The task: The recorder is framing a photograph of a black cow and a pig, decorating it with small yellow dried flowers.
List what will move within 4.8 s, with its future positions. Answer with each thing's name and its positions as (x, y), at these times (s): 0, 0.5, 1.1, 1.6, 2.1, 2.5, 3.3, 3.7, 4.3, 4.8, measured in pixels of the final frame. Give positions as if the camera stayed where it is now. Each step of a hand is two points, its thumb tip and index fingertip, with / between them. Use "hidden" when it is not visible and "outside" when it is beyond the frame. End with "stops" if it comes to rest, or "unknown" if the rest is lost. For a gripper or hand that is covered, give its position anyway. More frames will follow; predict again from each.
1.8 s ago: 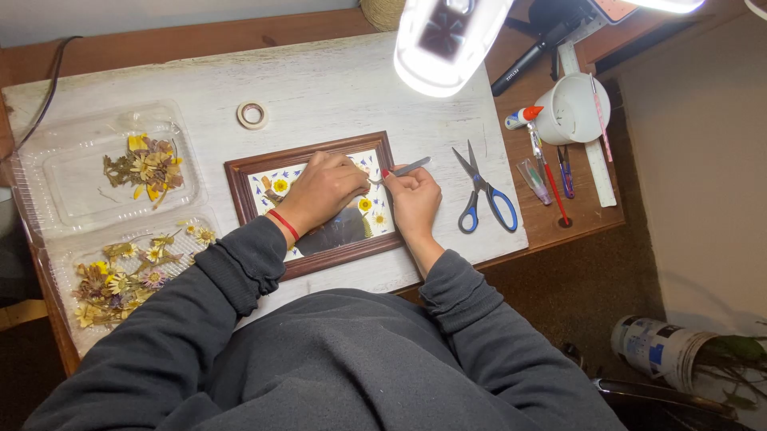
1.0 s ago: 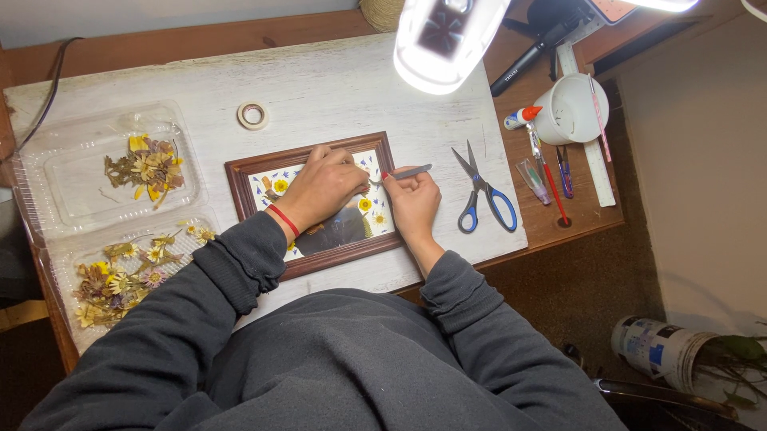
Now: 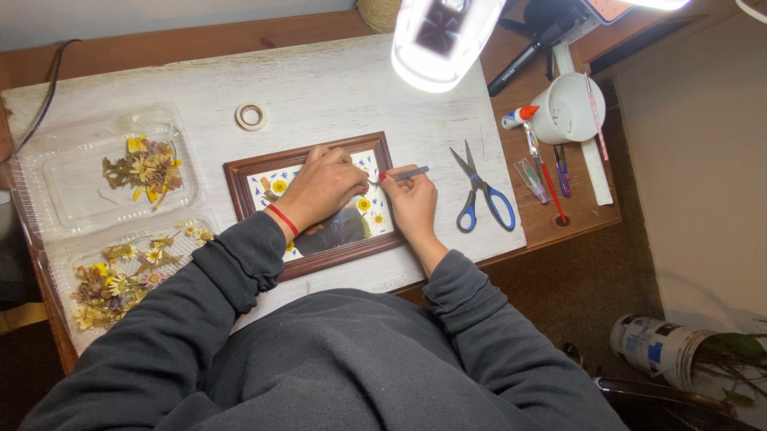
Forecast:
curved metal tweezers: (400, 176) (410, 177) (421, 186) (419, 189) (420, 189) (419, 189) (424, 188) (378, 199) (385, 195) hidden
left hand: (367, 191)/(365, 184) (366, 186)/(363, 184) (357, 210)/(364, 200) (371, 224)/(364, 190) (380, 228)/(367, 183) (382, 229)/(369, 172) (315, 219)/(314, 212) (269, 269)/(269, 252) (252, 272)/(260, 262) (261, 267)/(265, 258)
right hand: (384, 178)/(386, 178) (393, 180)/(393, 178) (406, 185)/(402, 183) (406, 187)/(401, 185) (406, 187)/(402, 185) (405, 188)/(401, 185) (418, 185)/(406, 173) (377, 203)/(367, 186) (389, 196)/(381, 186) (396, 208)/(389, 200)

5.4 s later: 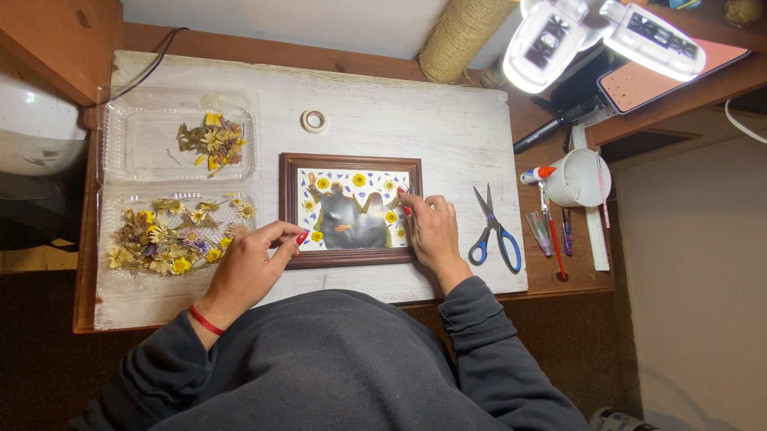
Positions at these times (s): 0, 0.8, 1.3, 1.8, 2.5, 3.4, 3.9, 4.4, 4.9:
curved metal tweezers: hidden hidden (383, 229) (417, 222) (460, 214) (452, 213) (441, 226) stops
roll of white tape: (314, 121) (314, 121) (314, 121) (314, 121) (317, 128) (253, 212) (311, 298) stops
left hand: (297, 242)/(300, 233) (320, 227)/(323, 214) (313, 204)/(329, 178) (296, 138)/(300, 132) (306, 135)/(309, 132) (243, 217)/(249, 209) (309, 311)/(322, 288) (311, 317)/(323, 290) (315, 312)/(330, 285)
right hand: (407, 212)/(404, 195) (429, 212)/(422, 204) (383, 236)/(371, 217) (426, 225)/(419, 211) (442, 242)/(448, 217) (450, 240)/(452, 226) (398, 265)/(403, 241) (383, 272)/(392, 235) (382, 267)/(380, 255)

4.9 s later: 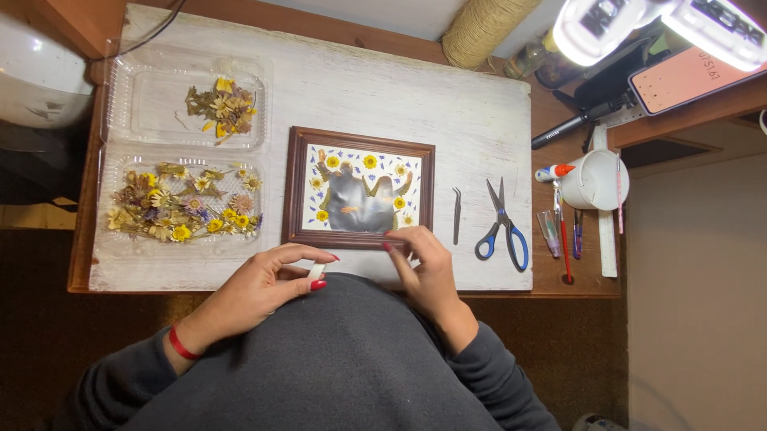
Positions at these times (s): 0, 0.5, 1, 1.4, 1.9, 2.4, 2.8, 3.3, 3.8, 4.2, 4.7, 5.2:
roll of white tape: (316, 273) (327, 272) (324, 264) (322, 265) (322, 266) (323, 267) (328, 260) (332, 262) (335, 293) (341, 282) (353, 277) (348, 260)
left hand: (318, 287)/(335, 261) (328, 290)/(335, 256) (330, 284)/(334, 252) (328, 285)/(333, 253) (328, 285)/(332, 253) (328, 286)/(334, 255) (325, 275)/(337, 248) (335, 280)/(340, 238) (339, 309)/(353, 276) (344, 307)/(352, 268) (345, 294)/(354, 273) (348, 287)/(344, 267)
right hand: (388, 248)/(388, 236) (342, 276)/(331, 256) (382, 237)/(399, 197) (382, 240)/(399, 202) (381, 240)/(399, 200) (383, 238)/(399, 203) (371, 248)/(370, 234) (340, 275)/(335, 245) (346, 298)/(336, 276) (351, 277)/(348, 261) (355, 271)/(359, 258) (354, 262)/(344, 262)

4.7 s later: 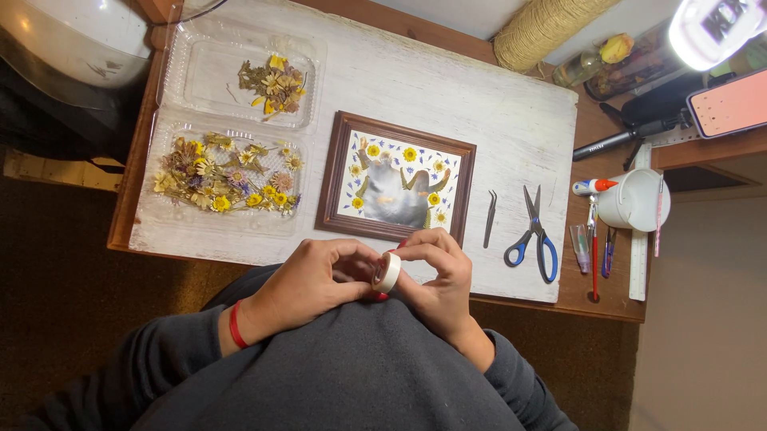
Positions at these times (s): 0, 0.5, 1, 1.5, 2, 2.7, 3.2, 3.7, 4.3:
roll of white tape: (386, 272) (383, 254) (396, 260) (380, 253) (381, 273) (379, 275) (387, 269) (378, 267) (388, 272)
left hand: (375, 288)/(384, 268) (380, 282)/(379, 261) (387, 284)/(389, 273) (384, 280)/(371, 272) (381, 299)/(367, 276) (377, 300)/(392, 253) (373, 295)/(387, 268) (379, 295)/(392, 257) (386, 289)/(398, 265)
right hand: (387, 266)/(392, 253) (386, 256)/(376, 256) (396, 259)/(394, 250) (411, 266)/(409, 241) (395, 291)/(399, 277) (391, 292)/(396, 281) (389, 289)/(398, 280) (390, 279)/(396, 267) (494, 224)/(491, 213)

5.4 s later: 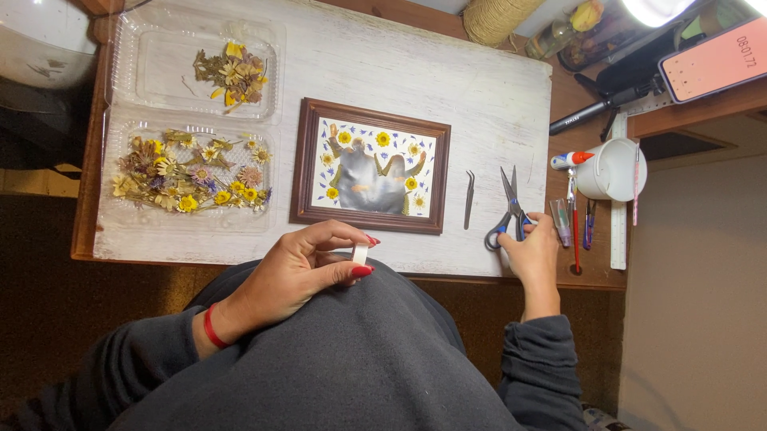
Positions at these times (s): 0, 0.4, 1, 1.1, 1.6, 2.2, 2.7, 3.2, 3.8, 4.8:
roll of white tape: (360, 255) (361, 255) (358, 264) (358, 264) (358, 270) (358, 274) (358, 273) (357, 271) (359, 266) (367, 78)
blue and black scissors: (514, 211) (470, 268) (436, 273) (432, 273) (423, 274) (420, 276) (418, 276) (417, 274) (419, 274) (522, 207)
left hand: (359, 271)/(371, 245) (358, 273)/(370, 247) (357, 276)/(372, 251) (356, 278)/(373, 253) (358, 284)/(373, 261) (358, 287)/(374, 262) (358, 287)/(375, 263) (356, 285)/(375, 260) (358, 282)/(371, 249) (369, 94)/(376, 69)
right hand: (502, 236)/(533, 215) (508, 301)/(494, 252) (474, 301)/(459, 264) (472, 300)/(456, 264) (465, 302)/(452, 263) (462, 303)/(443, 262) (458, 307)/(441, 265) (459, 303)/(445, 266) (461, 302)/(438, 262) (507, 230)/(521, 219)

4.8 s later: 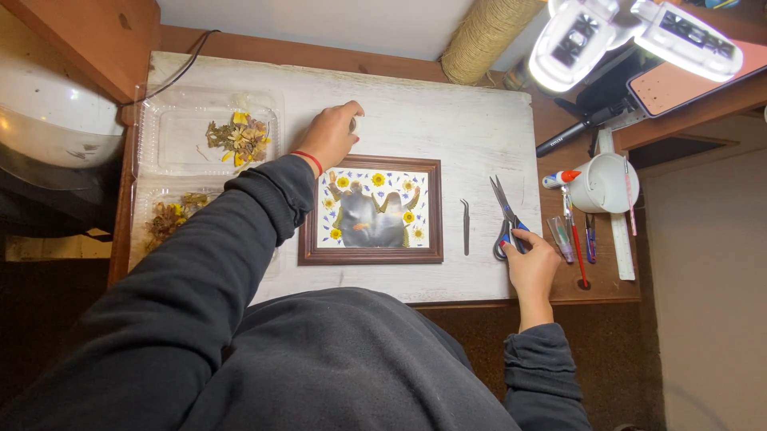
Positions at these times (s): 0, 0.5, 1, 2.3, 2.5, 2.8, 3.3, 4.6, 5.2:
blue and black scissors: (511, 220) (493, 220) stops
left hand: (357, 136)/(360, 115) (361, 172)/(378, 142) (352, 250)/(371, 210) (320, 227)/(375, 245) (313, 230)/(368, 250) (307, 241)/(349, 255) (323, 276)/(340, 246) (305, 243)/(341, 244) (287, 258)/(310, 234)
right hand: (505, 245)/(517, 232) (479, 217)/(490, 212) (396, 235)/(420, 239) (396, 257)/(435, 248) (388, 263)/(425, 250) (383, 271)/(410, 260) (382, 275)/(414, 271) (436, 229)/(468, 226) (475, 245)/(480, 237)

